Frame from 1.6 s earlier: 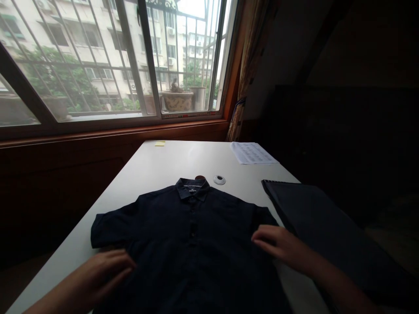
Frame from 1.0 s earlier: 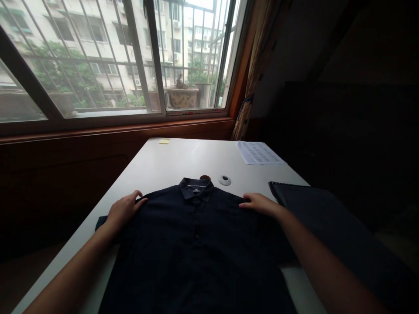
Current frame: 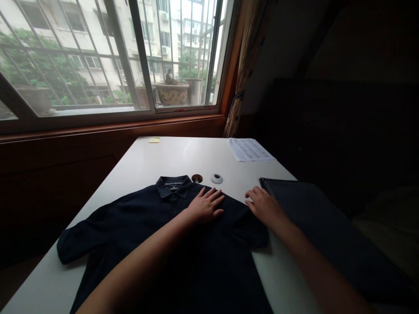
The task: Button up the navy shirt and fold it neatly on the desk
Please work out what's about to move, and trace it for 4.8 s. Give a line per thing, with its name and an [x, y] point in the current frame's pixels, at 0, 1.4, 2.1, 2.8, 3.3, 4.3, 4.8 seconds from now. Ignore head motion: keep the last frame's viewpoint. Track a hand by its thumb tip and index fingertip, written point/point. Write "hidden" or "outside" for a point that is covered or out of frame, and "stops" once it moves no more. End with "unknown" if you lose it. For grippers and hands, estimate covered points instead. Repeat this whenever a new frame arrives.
navy short-sleeved shirt: [172, 249] [170, 246] [169, 244] [167, 243] [167, 241] stops
left hand: [224, 212]/[225, 197] [241, 224]/[248, 214] [247, 229]/[258, 226] [255, 218]/[260, 210] [262, 212]/[262, 212] [264, 216]/[265, 206] [258, 209]/[264, 209]
right hand: [247, 202]/[245, 200] [265, 240]/[264, 220] [271, 243]/[267, 228] [267, 242]/[271, 235] [266, 241]/[270, 237] [267, 245]/[267, 243] [267, 246]/[265, 242]

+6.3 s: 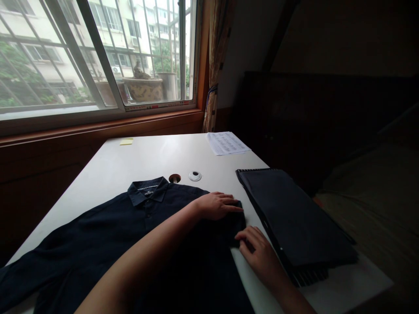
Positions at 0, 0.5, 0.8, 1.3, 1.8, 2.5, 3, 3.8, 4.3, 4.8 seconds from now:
left hand: [229, 212]/[242, 211] [229, 214]/[242, 214] [228, 214]/[240, 212] [232, 212]/[242, 207] [232, 213]/[242, 206] [236, 208]/[238, 208] [238, 208]/[242, 197] [240, 204]/[241, 194] [237, 198]/[239, 196] [234, 216]/[243, 210]
right hand: [244, 240]/[238, 243] [247, 233]/[241, 229] [240, 234]/[236, 225] [241, 236]/[240, 243] [240, 240]/[239, 241] [242, 242]/[235, 228] [242, 241]/[234, 230] [243, 241]/[233, 232] [243, 242]/[234, 235] [243, 241]/[234, 236]

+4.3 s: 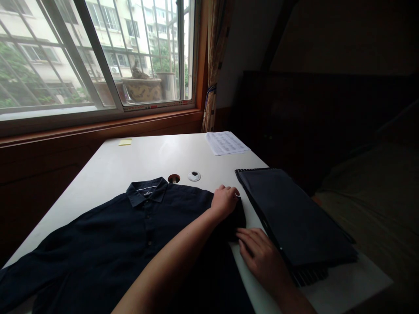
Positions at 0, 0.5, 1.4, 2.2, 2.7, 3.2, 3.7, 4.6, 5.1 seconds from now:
left hand: [236, 198]/[238, 196] [233, 216]/[242, 210] [229, 221]/[243, 218] [232, 210]/[242, 202] [230, 211]/[239, 207] [230, 208]/[240, 207] [229, 209]/[240, 205] [243, 222]/[243, 202] [242, 203]/[242, 191]
right hand: [243, 242]/[233, 235] [243, 241]/[234, 236] [243, 244]/[234, 244] [243, 245]/[234, 244] [243, 243]/[234, 242] [245, 225]/[240, 210] [240, 234]/[233, 222] [245, 248]/[234, 238] [246, 248]/[234, 239]

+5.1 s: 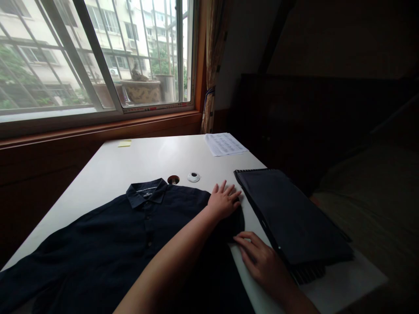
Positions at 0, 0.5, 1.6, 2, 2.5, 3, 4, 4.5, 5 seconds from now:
navy short-sleeved shirt: [142, 252] [142, 253] [144, 257] [143, 258] [144, 259] [145, 260] [142, 267] [143, 264] [144, 262]
left hand: [241, 204]/[241, 192] [234, 201]/[242, 196] [210, 204]/[216, 200] [199, 215]/[207, 202] [201, 207]/[205, 193] [196, 209]/[202, 201] [197, 237]/[203, 228] [183, 196]/[191, 192] [193, 188]/[194, 175]
right hand: [245, 248]/[233, 239] [246, 247]/[234, 239] [246, 249]/[233, 240] [242, 223]/[236, 218] [228, 204]/[233, 202] [232, 195]/[234, 194] [198, 205]/[192, 191] [188, 246]/[180, 234] [225, 243]/[216, 236]

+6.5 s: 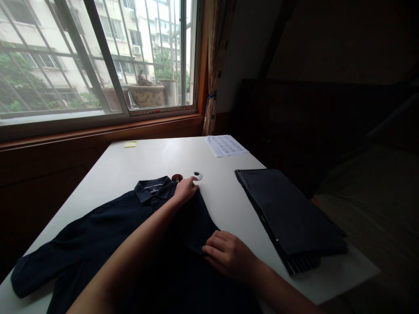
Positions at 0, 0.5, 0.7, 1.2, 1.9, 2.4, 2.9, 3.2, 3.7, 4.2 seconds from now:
navy short-sleeved shirt: [152, 252] [152, 253] [152, 252] [152, 254] [153, 253] [153, 254] [156, 256] [167, 254] [172, 253] [173, 250]
left hand: [198, 186]/[198, 181] [199, 191]/[203, 186] [201, 202]/[205, 192] [200, 199]/[204, 188] [197, 188]/[199, 178] [197, 226]/[203, 212] [193, 239]/[199, 219] [204, 242]/[208, 220] [157, 214]/[160, 204] [150, 199]/[152, 189]
right hand: [209, 257]/[203, 254] [228, 241]/[217, 235] [232, 240]/[220, 238] [215, 231]/[207, 221] [209, 261]/[205, 229] [219, 221]/[215, 212] [221, 217]/[212, 206] [233, 218]/[222, 206] [202, 200]/[200, 189] [181, 193]/[183, 182]

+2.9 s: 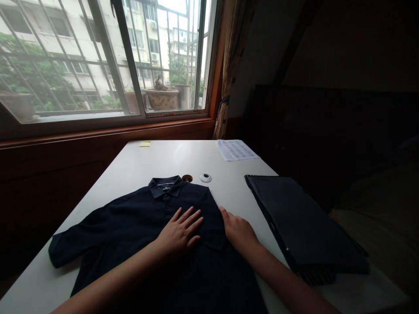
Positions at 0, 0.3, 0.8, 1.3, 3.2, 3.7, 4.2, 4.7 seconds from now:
navy short-sleeved shirt: [164, 250] [174, 250] [178, 250] [180, 247] [173, 254] stops
left hand: [200, 239]/[207, 219] [211, 242]/[215, 221] [166, 210]/[169, 201] [161, 196]/[162, 186] [100, 206]/[103, 191] [99, 198]/[96, 186] [136, 224]/[142, 204] [111, 263]/[121, 242]
right hand: [229, 220]/[220, 209] [241, 223]/[230, 210] [210, 202]/[209, 191] [190, 193]/[192, 183] [144, 234]/[137, 230] [128, 246]/[117, 237] [141, 198]/[135, 203] [145, 210]/[147, 197]

